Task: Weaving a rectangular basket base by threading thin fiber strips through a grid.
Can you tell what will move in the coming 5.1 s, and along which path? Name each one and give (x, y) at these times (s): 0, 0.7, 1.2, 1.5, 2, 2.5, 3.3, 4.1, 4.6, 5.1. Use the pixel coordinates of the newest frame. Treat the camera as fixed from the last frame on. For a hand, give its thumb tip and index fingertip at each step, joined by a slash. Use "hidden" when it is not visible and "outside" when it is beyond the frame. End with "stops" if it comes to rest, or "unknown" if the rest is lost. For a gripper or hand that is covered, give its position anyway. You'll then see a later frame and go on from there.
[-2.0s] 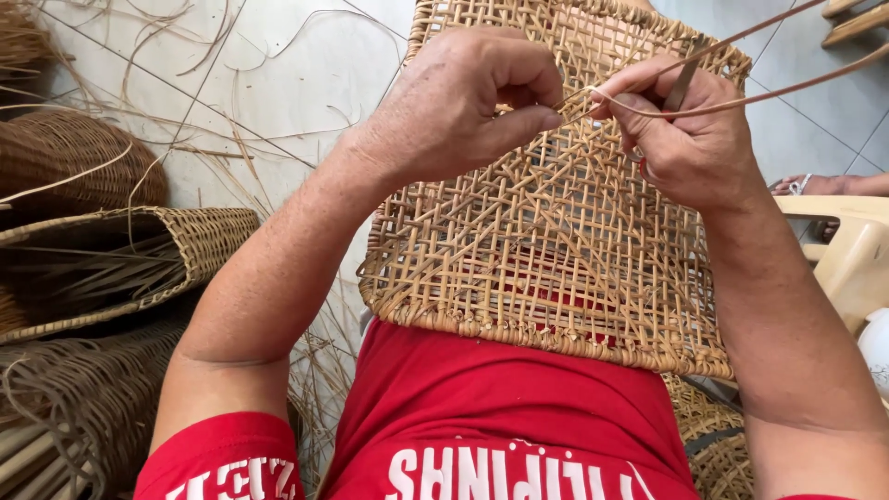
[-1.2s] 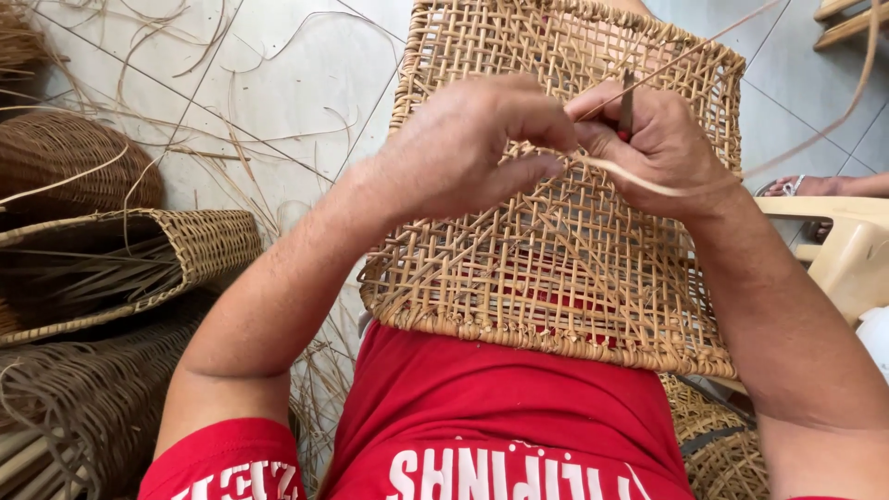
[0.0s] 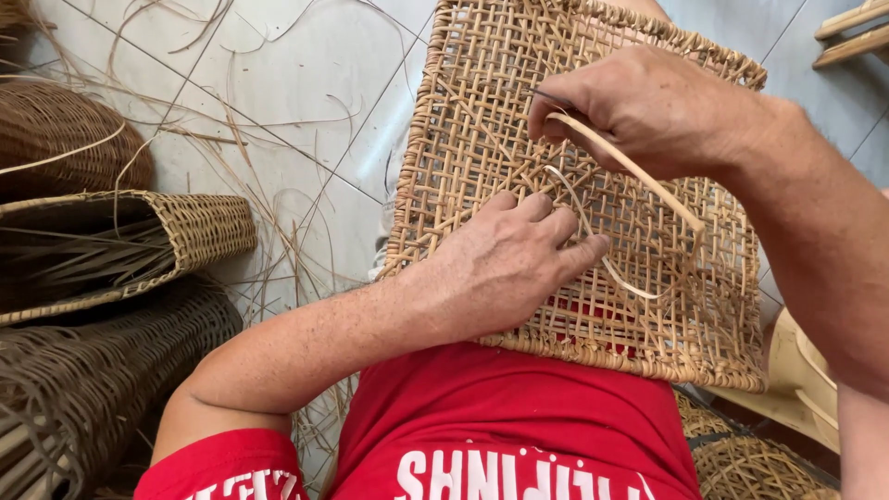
rectangular woven rattan basket base: (576, 192) (577, 187) (572, 183) (578, 191) (604, 217) (611, 202) (599, 198) (607, 201) (611, 197) (632, 187)
long thin fiber strip: (674, 208) (583, 221) (599, 179) (715, 176) (694, 220) (764, 199) (692, 169) (692, 165) (705, 161) (771, 198)
red-handled scissors: (563, 106) (482, 94) (489, 90) (562, 100) (583, 144) (601, 125) (594, 137) (593, 131) (603, 130) (636, 133)
left hand: (554, 264)/(606, 235) (557, 264)/(603, 239) (556, 264)/(606, 234) (554, 263)/(610, 231) (579, 277)/(604, 252) (570, 265)/(614, 234) (524, 157)/(538, 145) (585, 112)/(613, 71) (560, 93)/(579, 61) (557, 80)/(577, 56)
right hand: (580, 142)/(546, 139) (511, 114)/(525, 125) (506, 125)/(512, 141) (544, 139)/(537, 144) (552, 170)/(543, 175) (566, 151)/(556, 153) (571, 159)/(554, 161) (576, 158)/(559, 164) (581, 160)/(564, 160) (601, 157)/(582, 165)

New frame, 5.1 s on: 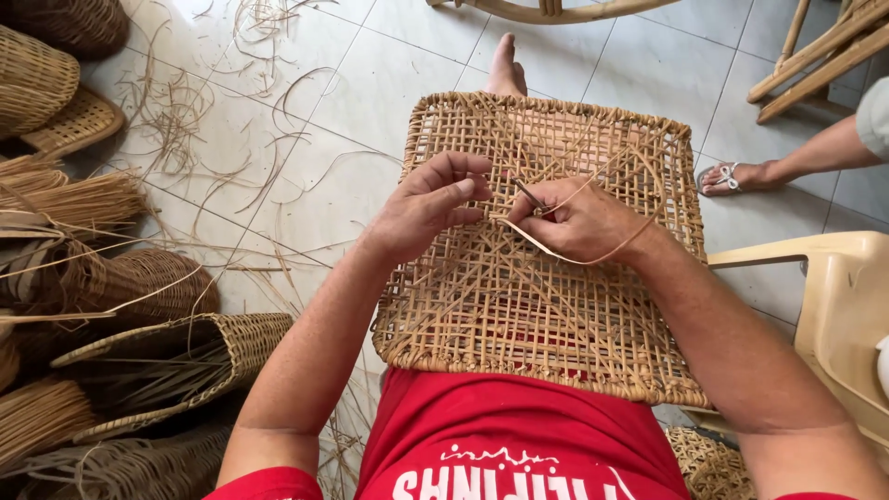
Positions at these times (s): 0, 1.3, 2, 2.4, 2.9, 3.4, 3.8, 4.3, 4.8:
long thin fiber strip: (639, 229) (628, 226) (629, 229) (624, 230) (567, 265) (628, 242) (617, 219) (616, 226) (547, 230)
red-handled scissors: (536, 203) (537, 202) (537, 204) (537, 203) (543, 201) (553, 196) stops
left hand: (470, 181)/(485, 164) (474, 215)/(468, 219) (475, 209)/(477, 209) (464, 199)/(470, 216) (478, 196)/(486, 202) (467, 184)/(476, 173) (476, 203)/(482, 207) (469, 203)/(474, 211) (480, 208)/(477, 205)

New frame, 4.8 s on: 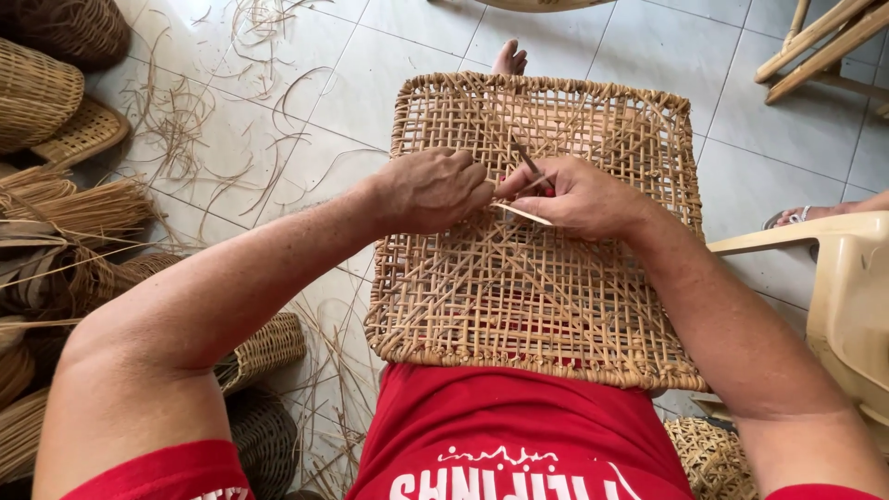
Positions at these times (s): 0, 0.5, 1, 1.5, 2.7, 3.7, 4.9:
long thin fiber strip: (535, 217) (526, 237) (539, 254) (551, 260) (528, 231) (510, 174) (492, 201)
red-handled scissors: (539, 178) (538, 170) (521, 184) (532, 187) (516, 181) hidden hidden
left hand: (468, 197)/(466, 194) (399, 184)/(399, 179) (438, 195)/(427, 191) (433, 194)/(422, 198) (410, 147)/(419, 156) (412, 155)/(420, 158) (203, 30)/(234, 9)
right hand: (514, 203)/(496, 202) (512, 200)/(500, 190) (501, 207)/(490, 212) (507, 210)/(492, 213) (503, 200)/(493, 211) (464, 218)/(500, 145) (495, 206)/(476, 198)

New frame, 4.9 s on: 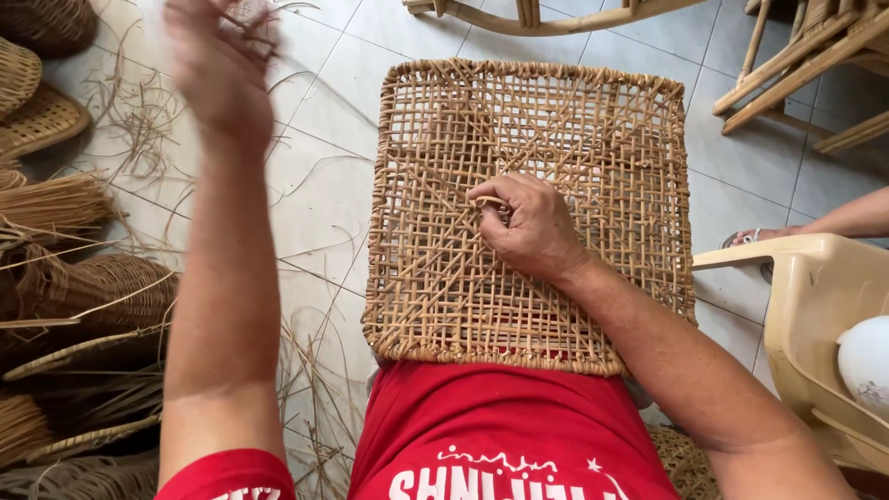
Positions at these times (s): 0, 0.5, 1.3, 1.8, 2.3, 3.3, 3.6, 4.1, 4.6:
rectangular woven rattan basket base: (531, 215) (526, 215) (527, 211) (530, 209) (526, 206) (528, 209) (524, 208) (518, 209) (508, 215)
long thin fiber strip: (486, 201) (346, 65) (353, 84) (437, 161) (391, 191) (360, 219) (378, 204) (403, 135) (391, 109)
left hand: (184, 7)/outside (366, 72)/(392, 98) (366, 80)/(387, 122) (423, 86)/(417, 102) (429, 141)/(415, 151) (418, 127)/(413, 142) (417, 127)/(410, 139) (401, 113)/(399, 118) (354, 56)/(353, 77)
right hand: (489, 208)/(470, 199) (484, 208)/(473, 209) (487, 212)/(480, 211) (504, 204)/(489, 207) (505, 211)/(476, 201) (520, 190)/(496, 194) (518, 196)/(491, 197) (512, 200)/(488, 199) (451, 153)/(422, 110)

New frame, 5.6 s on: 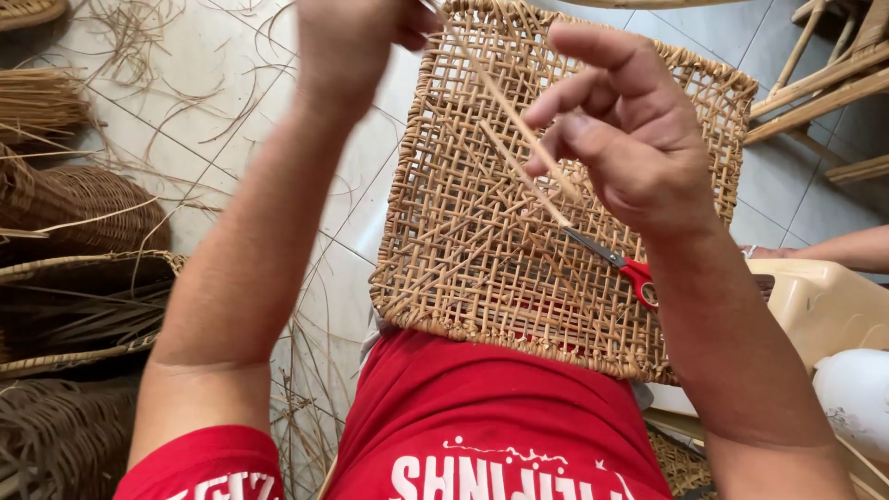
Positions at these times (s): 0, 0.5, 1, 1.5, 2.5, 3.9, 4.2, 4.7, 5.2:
long thin fiber strip: (563, 143) (653, 209) (669, 224) (712, 200) (679, 233) (650, 220) (650, 212) (614, 233) (621, 228)
right hand: (558, 130)/(554, 42) (558, 92)/(559, 79) (584, 99)/(561, 78) (594, 92)/(572, 79) (552, 154)/(531, 158) (548, 169)/(526, 172) (550, 168)/(528, 170) (528, 171)/(511, 171) (524, 163)/(504, 165)

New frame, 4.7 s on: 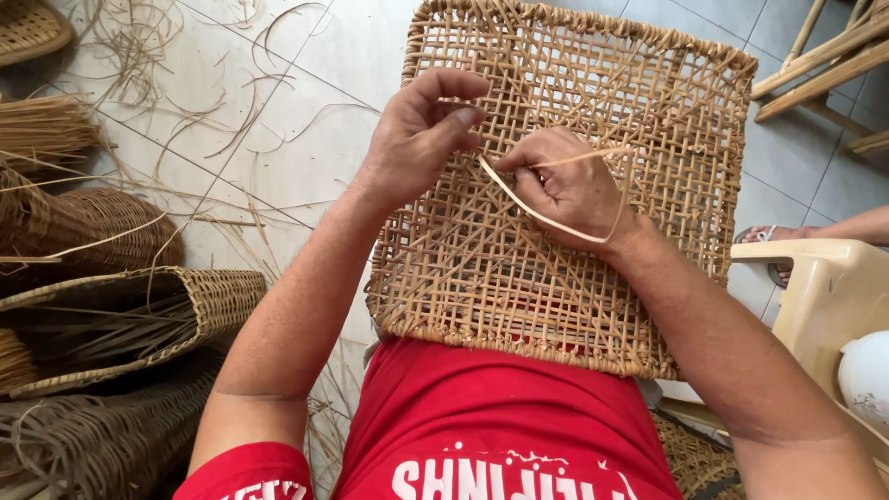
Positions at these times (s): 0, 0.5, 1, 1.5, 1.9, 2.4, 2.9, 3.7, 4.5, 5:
rectangular woven rattan basket base: (560, 185) (562, 187) (561, 194) (564, 195) (568, 195) (569, 199) (567, 200) (565, 197) (565, 196) (562, 203)
long thin fiber strip: (611, 229) (619, 223) (427, 97) (476, 151) (524, 131) (500, 124) (522, 141) (378, 86) (496, 124) (481, 134)
left hand: (473, 113)/(484, 93) (475, 142)/(464, 149) (354, 16)/(344, 17) (455, 139)/(453, 130) (506, 157)/(516, 148) (478, 105)/(481, 100) (492, 160)/(486, 160) (535, 119)/(539, 121) (429, 129)/(417, 119) (441, 117)/(444, 123)
right hand: (519, 170)/(502, 170) (514, 162)/(493, 165) (500, 160)/(496, 160) (495, 156)/(497, 151) (491, 135)/(490, 132) (512, 141)/(504, 157) (517, 149)/(511, 166) (509, 167)/(501, 172) (492, 163)/(489, 160) (489, 171)/(488, 164)

